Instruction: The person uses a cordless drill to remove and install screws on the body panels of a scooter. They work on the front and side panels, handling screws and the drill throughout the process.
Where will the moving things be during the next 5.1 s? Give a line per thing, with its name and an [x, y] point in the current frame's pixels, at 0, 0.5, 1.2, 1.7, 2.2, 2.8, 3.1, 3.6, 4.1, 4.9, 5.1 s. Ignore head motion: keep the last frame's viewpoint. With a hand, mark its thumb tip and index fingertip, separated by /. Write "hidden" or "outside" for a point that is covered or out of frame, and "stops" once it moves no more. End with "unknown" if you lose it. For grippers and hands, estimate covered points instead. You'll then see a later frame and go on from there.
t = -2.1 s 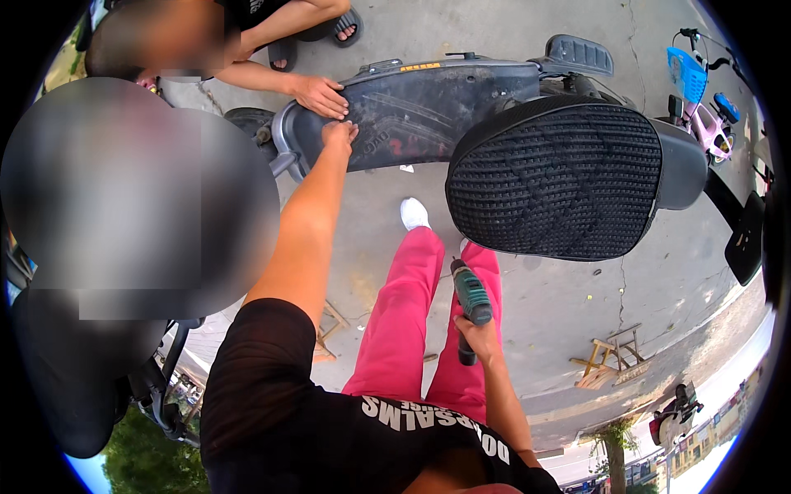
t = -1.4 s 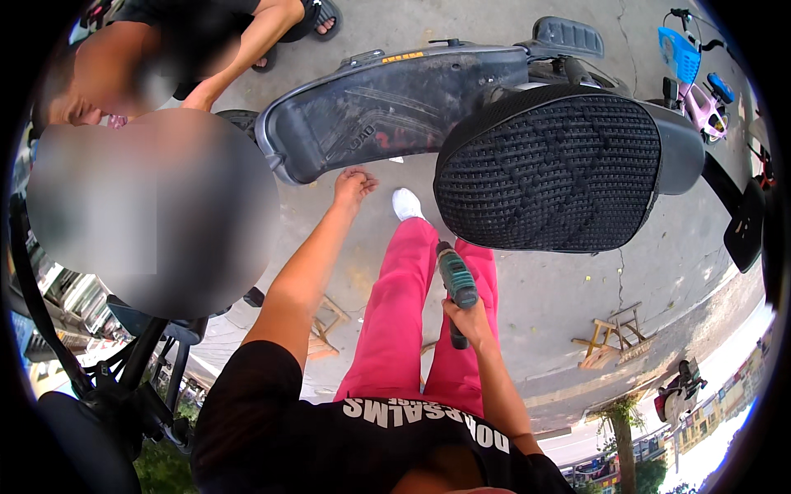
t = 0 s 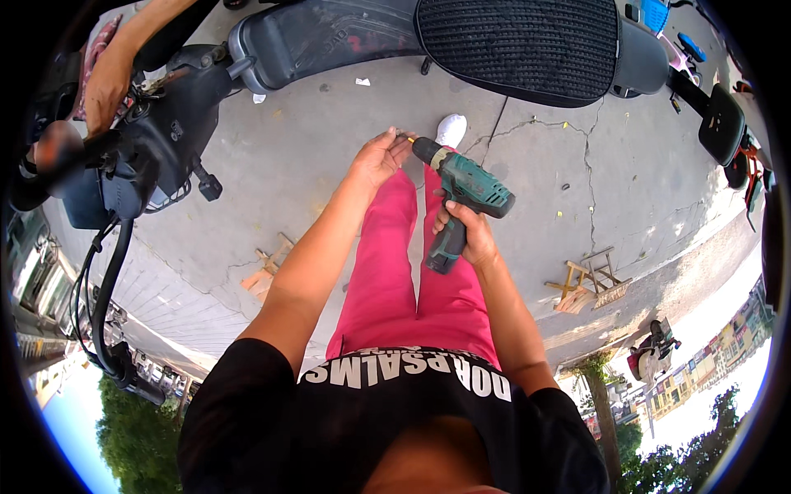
green cordless drill: [467, 189] [436, 188] [457, 110] [456, 93] [454, 80] [457, 62] [456, 58] [464, 46] stops
small screw: [403, 136] [389, 141] [445, 55] [450, 46] hidden hidden hidden hidden hidden hidden hidden
left hand: [393, 128]/[400, 132] [382, 133]/[388, 135] [439, 52]/[444, 55] [446, 45]/[445, 47] [424, 114]/[434, 115] [420, 239]/[434, 235] [425, 250]/[438, 243] [426, 259]/[438, 250] stops
right hand: [449, 204]/[438, 194] [428, 201]/[422, 192] [447, 127]/[452, 121] [451, 111]/[458, 106] [455, 98]/[465, 88] [458, 78]/[463, 75] [462, 74]/[467, 71] [461, 67]/[466, 59] [462, 63]/[468, 57] [471, 67]/[474, 54] [479, 65]/[481, 55]

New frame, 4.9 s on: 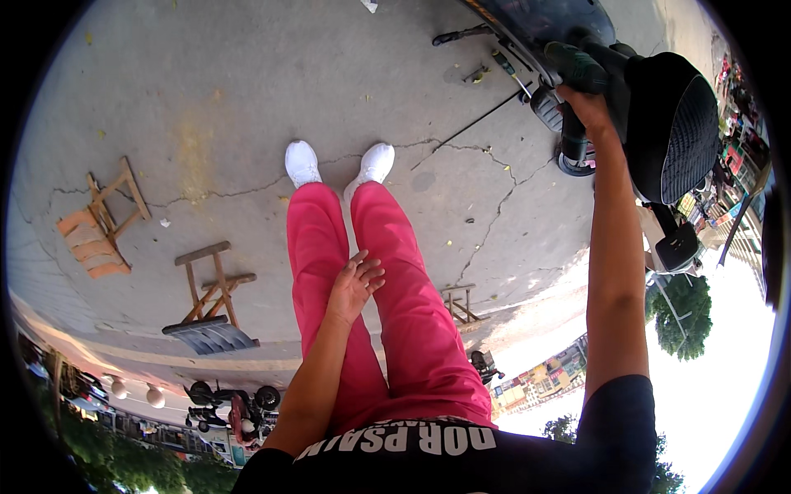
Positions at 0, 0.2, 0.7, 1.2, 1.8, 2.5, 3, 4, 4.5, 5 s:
green cordless drill: [576, 70] [564, 69] [535, 94] [466, 239] [454, 184] [456, 149] stops
left hand: [351, 261]/[366, 253] [347, 263]/[363, 253] [283, 269]/[299, 255] [255, 287]/[277, 270] [363, 293]/[372, 286] [364, 295]/[375, 285] [343, 273]/[359, 264] [240, 317]/[240, 301] [190, 310]/[195, 293] [180, 312]/[168, 287]
right hand: [557, 85]/[561, 76] [557, 88]/[560, 81] [527, 122]/[530, 114] [459, 249]/[459, 243] [434, 195]/[439, 194] [435, 145]/[443, 152] [421, 230]/[422, 226] [450, 303]/[444, 304] [473, 304]/[467, 300] [481, 294]/[477, 287]

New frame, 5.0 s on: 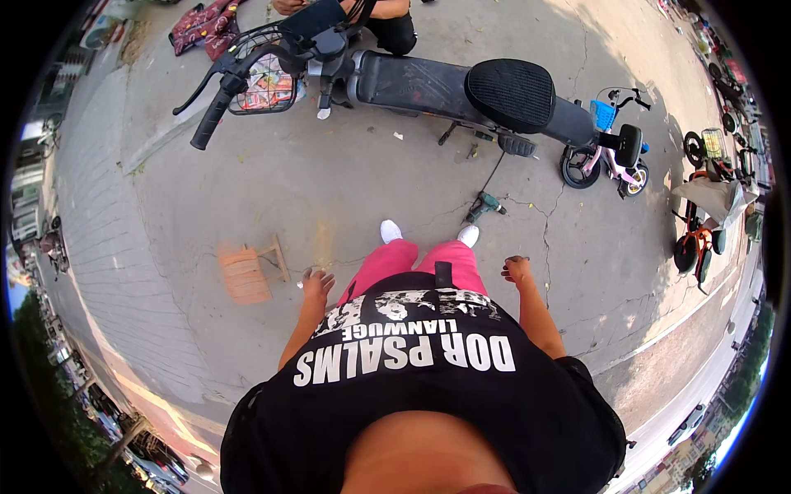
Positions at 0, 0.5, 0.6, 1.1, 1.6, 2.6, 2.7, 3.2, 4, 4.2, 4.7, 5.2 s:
black electric scooter: [439, 89] [439, 89] [439, 89] [439, 89] [439, 89] [441, 74] [440, 73] [460, 60] [469, 56] [457, 58] [440, 76] [452, 74]
left hand: [317, 271]/[311, 269] [340, 235]/[323, 210] [347, 239]/[332, 216] [356, 234]/[352, 230] [382, 234]/[382, 232] [312, 69]/[321, 78] [311, 68]/[321, 78] [294, 83]/[301, 91] [293, 93]/[287, 92] [279, 115]/[271, 110] unknown
right hand: [503, 260]/[502, 259] [465, 254]/[464, 250] [473, 256]/[472, 252] [506, 278]/[503, 277] [510, 272]/[507, 271] [513, 221]/[510, 219] [515, 182]/[511, 179] [519, 56]/[519, 51] [504, 71]/[504, 66] [504, 73]/[504, 67] [505, 77]/[505, 76] [503, 75]/[505, 75]

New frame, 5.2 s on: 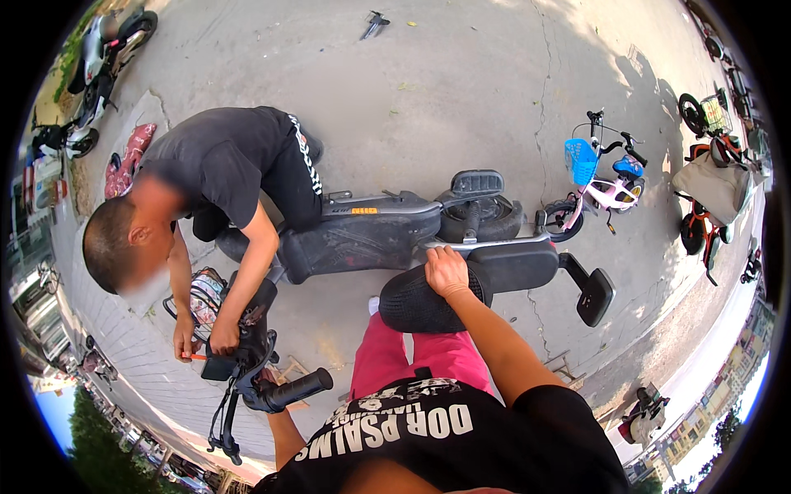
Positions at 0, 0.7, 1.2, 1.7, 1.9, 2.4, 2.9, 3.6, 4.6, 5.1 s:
black electric scooter: [377, 237] [374, 234] [379, 236] [372, 236] [372, 237] [363, 251] [356, 262] [365, 290] [341, 288] [321, 297]
right hand: [430, 261]/[433, 258] [426, 261]/[430, 258] [425, 262]/[430, 260] [426, 260]/[430, 258] [426, 258]/[430, 257] [430, 248]/[437, 246] [437, 241]/[438, 230] [371, 367]/[369, 362] [348, 358]/[346, 355] [349, 360]/[347, 358]

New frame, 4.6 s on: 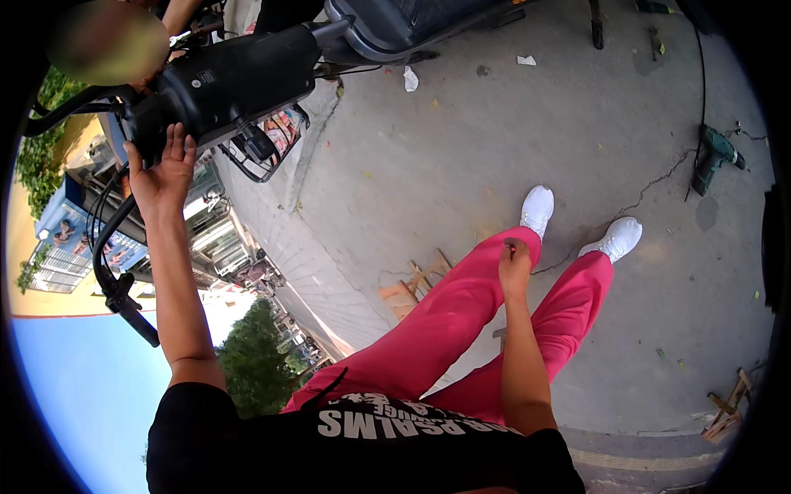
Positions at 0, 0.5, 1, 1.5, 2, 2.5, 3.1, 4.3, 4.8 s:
black electric scooter: [451, 15] [397, 42] [373, 63] outside outside outside outside outside outside
left hand: [128, 143]/[164, 128] [128, 142]/[166, 128] [126, 140]/[161, 126] [151, 135]/[188, 118] [203, 113]/[234, 110] [219, 72]/[249, 74] [215, 69]/[251, 76] [205, 73]/[234, 84] [206, 72]/[238, 82]
right hand: [509, 246]/[508, 240] [511, 252]/[509, 246] [512, 254]/[511, 248] [541, 271]/[544, 264] [611, 341]/[613, 338] unknown

